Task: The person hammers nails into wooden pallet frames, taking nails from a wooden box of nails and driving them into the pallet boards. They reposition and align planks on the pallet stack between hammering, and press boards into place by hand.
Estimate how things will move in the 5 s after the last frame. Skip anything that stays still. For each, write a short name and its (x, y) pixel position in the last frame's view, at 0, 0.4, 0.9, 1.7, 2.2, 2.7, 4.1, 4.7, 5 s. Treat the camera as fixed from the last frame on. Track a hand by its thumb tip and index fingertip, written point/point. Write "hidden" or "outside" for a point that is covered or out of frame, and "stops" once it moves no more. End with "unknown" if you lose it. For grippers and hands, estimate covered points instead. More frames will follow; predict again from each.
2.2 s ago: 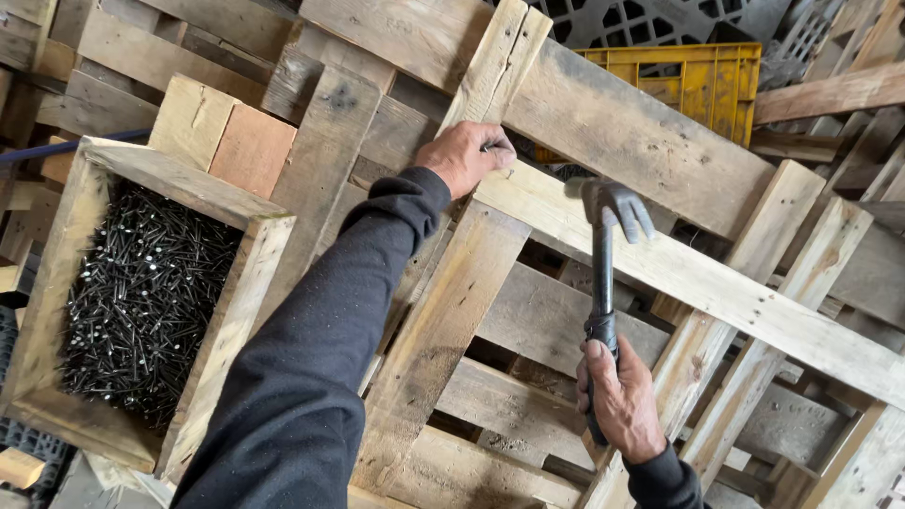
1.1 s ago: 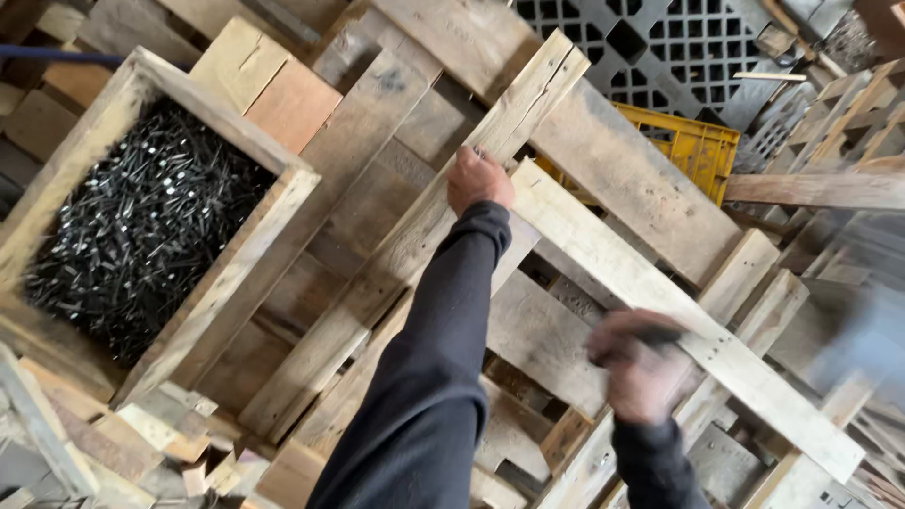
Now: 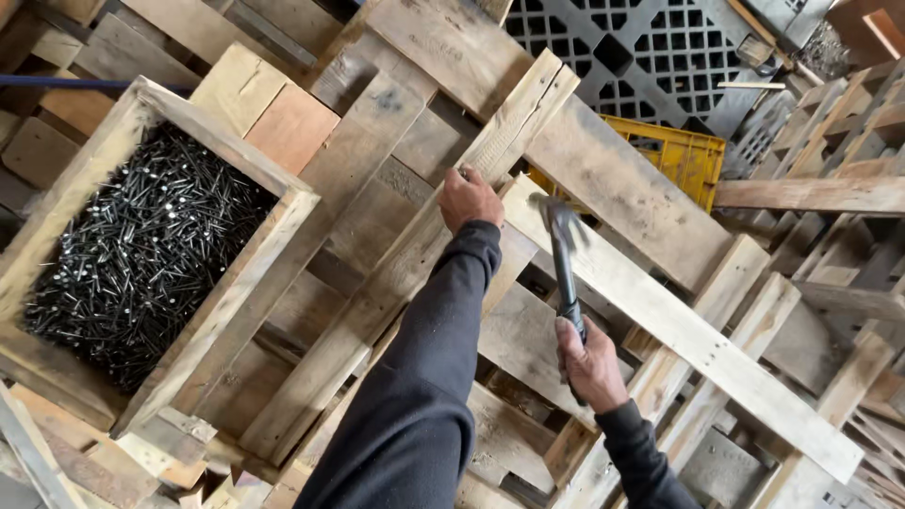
claw hammer: (566, 283) (558, 280) (533, 256) (678, 375) (770, 480) (615, 411) (667, 444) (697, 456) (695, 431)
handful of nails: (465, 173) (446, 180) (390, 285) (372, 294) (358, 288) (600, 280) (649, 326) (661, 334) (663, 335)
left hand: (465, 160)/(464, 170) (451, 157)/(445, 167) (400, 276)/(389, 280) (386, 285)/(375, 289) (370, 276)/(361, 286) (625, 277)/(607, 287) (670, 337)/(656, 326) (677, 345)/(677, 335) (680, 346)/(679, 337)
right hand: (560, 310)/(561, 326) (553, 320)/(548, 332) (547, 301)/(579, 300) (685, 419)/(653, 419) (756, 487)/(732, 499) (628, 473)/(645, 481) (660, 491)/(634, 483) (677, 506)/(662, 507) (685, 480)/(672, 493)

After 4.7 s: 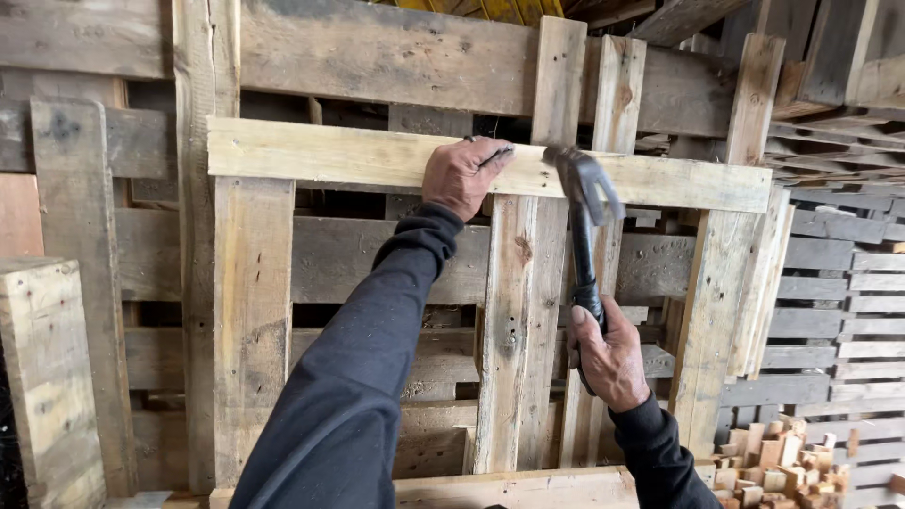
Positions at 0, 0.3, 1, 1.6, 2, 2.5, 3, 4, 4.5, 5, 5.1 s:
claw hammer: (583, 254) (561, 233) (656, 197) (749, 250) (599, 237) (580, 229) (529, 210) (396, 215) (399, 202) (461, 189) (393, 174)
handful of nails: (491, 157) (499, 157) (427, 92) (434, 96) (431, 98) (435, 88) (340, 203) (240, 141) (264, 140) (179, 158) (183, 172)
left hand: (510, 158)/(508, 148) (518, 156)/(516, 148) (438, 81)/(429, 78) (437, 81)/(432, 76) (432, 79)/(427, 64) (443, 77)/(439, 72) (316, 167)/(331, 175) (255, 126)/(251, 120) (280, 134)/(275, 122) (186, 139)/(177, 130) (188, 151)/(191, 151)
right hand: (576, 314)/(576, 321) (565, 287)/(572, 304) (643, 264)/(635, 263) (772, 256)/(716, 266) (611, 269)/(598, 288) (579, 265)/(573, 293) (524, 253)/(522, 272) (400, 262)/(412, 278) (403, 260)/(408, 266) (383, 243)/(377, 230) (364, 222)/(374, 229)

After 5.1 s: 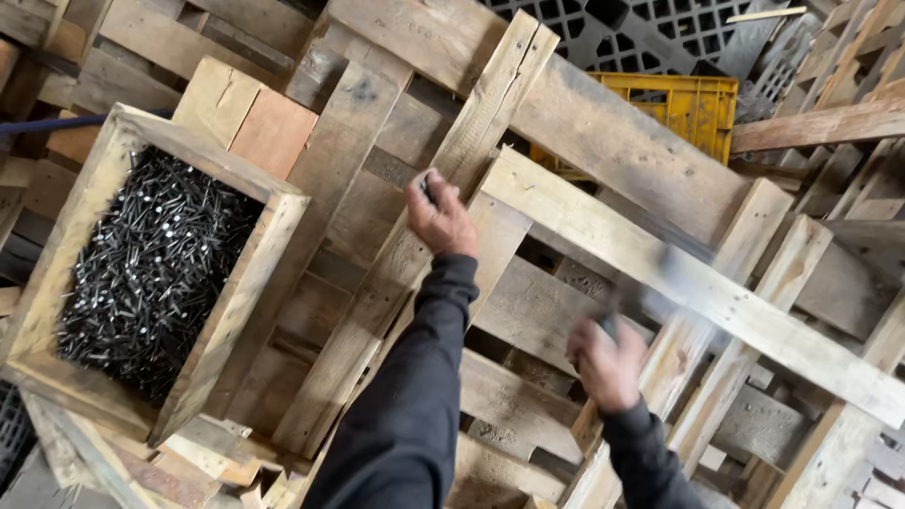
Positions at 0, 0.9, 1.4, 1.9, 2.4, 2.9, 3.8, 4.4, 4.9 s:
claw hammer: (643, 290) (854, 292) (774, 319) (570, 273) (583, 276) (566, 274) (818, 372) (835, 351) (745, 286)
handful of nails: (427, 188) (457, 185) (464, 196) (465, 228) (466, 218) (469, 182) (452, 175) (442, 181) (435, 174)
left hand: (444, 176)/(441, 174) (470, 175)/(461, 165) (457, 168)/(469, 172) (464, 195)/(472, 198) (475, 182)/(478, 187) (493, 177)/(493, 170) (461, 166)/(458, 153) (445, 162)/(429, 143) (444, 160)/(446, 164)
right hand: (599, 315)/(590, 319) outside/(850, 360) (647, 335)/(634, 324) (551, 343)/(552, 332) (559, 342)/(556, 333) (552, 330)/(552, 340) (746, 430)/(713, 335) (782, 351)/(727, 294) (616, 295)/(623, 256)

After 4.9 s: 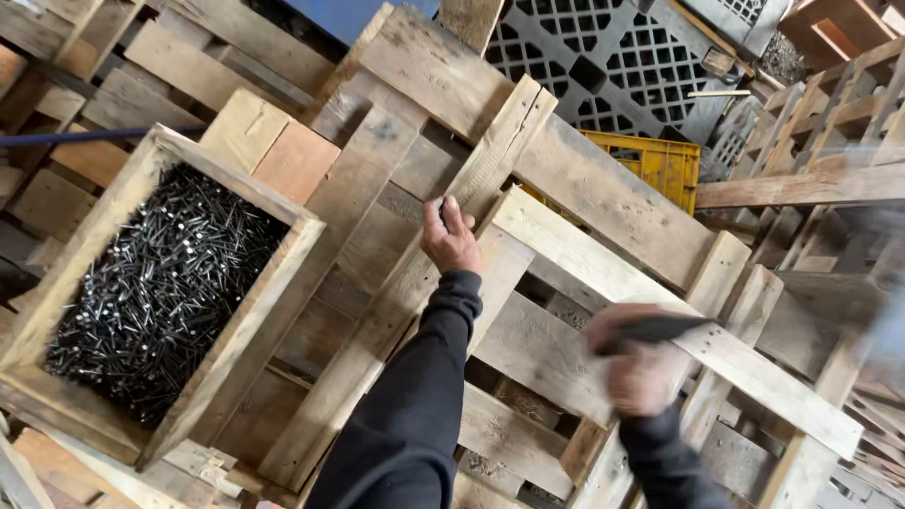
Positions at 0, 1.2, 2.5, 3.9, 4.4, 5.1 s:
claw hammer: (735, 322) (713, 457) (699, 457) outside outside outside
handful of nails: (444, 212) (656, 340) (647, 278) (745, 446) (778, 476) (798, 436)
left hand: (453, 200)/(455, 204) (670, 348)/(666, 339) (656, 284)/(651, 274) (763, 420)/(758, 420) (797, 453)/(785, 459) (813, 450)/(805, 440)
right hand: (627, 327)/(627, 294) (686, 508)/outside (707, 501)/outside outside outside outside

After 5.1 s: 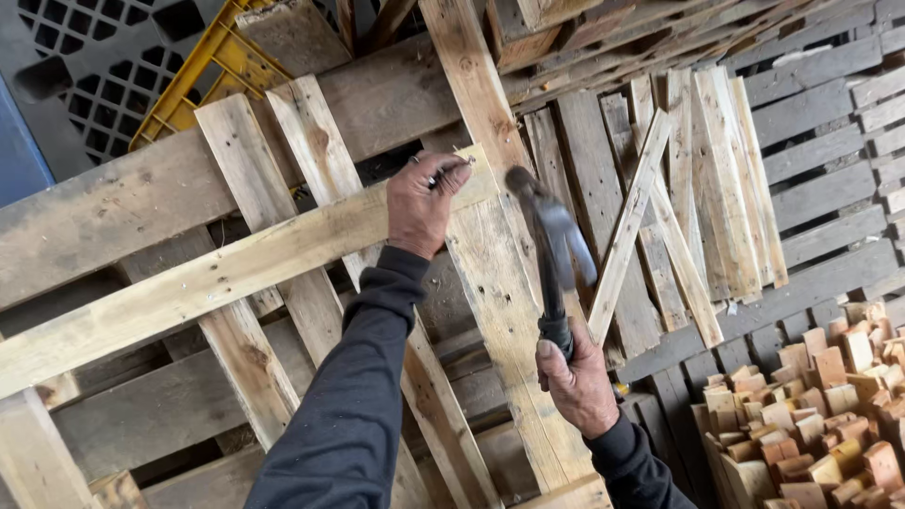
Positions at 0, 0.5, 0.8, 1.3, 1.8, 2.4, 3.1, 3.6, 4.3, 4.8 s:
claw hammer: (550, 283) (599, 252) (669, 243) (738, 276) outside (756, 234) (558, 236) (628, 222) (834, 388) (687, 280)
handful of nails: (443, 174) (462, 173) (457, 161) (398, 135) (398, 143) (390, 134) (440, 167) (436, 164) (369, 136) (370, 138)
left hand: (465, 171)/(462, 165) (478, 179)/(474, 167) (468, 157)/(465, 148) (406, 126)/(402, 128) (414, 129)/(405, 137) (414, 127)/(411, 139) (460, 164)/(448, 162) (446, 154)/(442, 141) (369, 130)/(370, 120) (370, 128)/(374, 119)
right hand: (538, 333)/(543, 338) (564, 325)/(558, 314) (650, 328)/(611, 302) (761, 320)/(690, 302) (794, 278)/(757, 264) (624, 319)/(602, 294) (553, 306)/(555, 308) (603, 296)/(588, 291) (690, 294)/(642, 295) (729, 305)/(664, 295)

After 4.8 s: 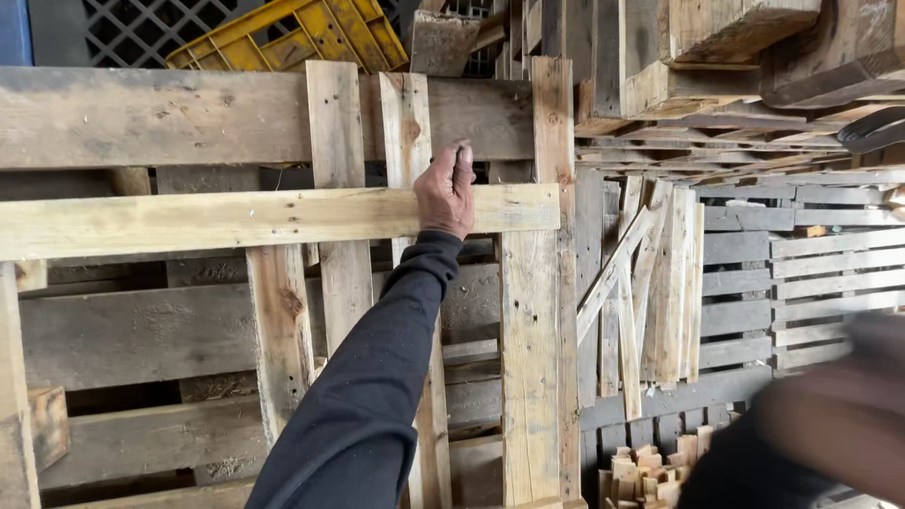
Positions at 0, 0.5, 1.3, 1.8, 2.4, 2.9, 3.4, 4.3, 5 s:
claw hammer: (724, 350) (655, 288) (260, 362) outside outside outside outside hidden hidden
handful of nails: (460, 158) (410, 222) hidden hidden hidden hidden hidden hidden hidden
left hand: (467, 151)/(467, 143) (399, 202)/(418, 211) outside outside outside outside outside outside outside
right hand: (752, 375)/(699, 357) (607, 335)/(585, 327) (281, 413)/(292, 417) outside outside/(87, 494) (143, 487)/(157, 476) (152, 479)/(163, 466) outside outside

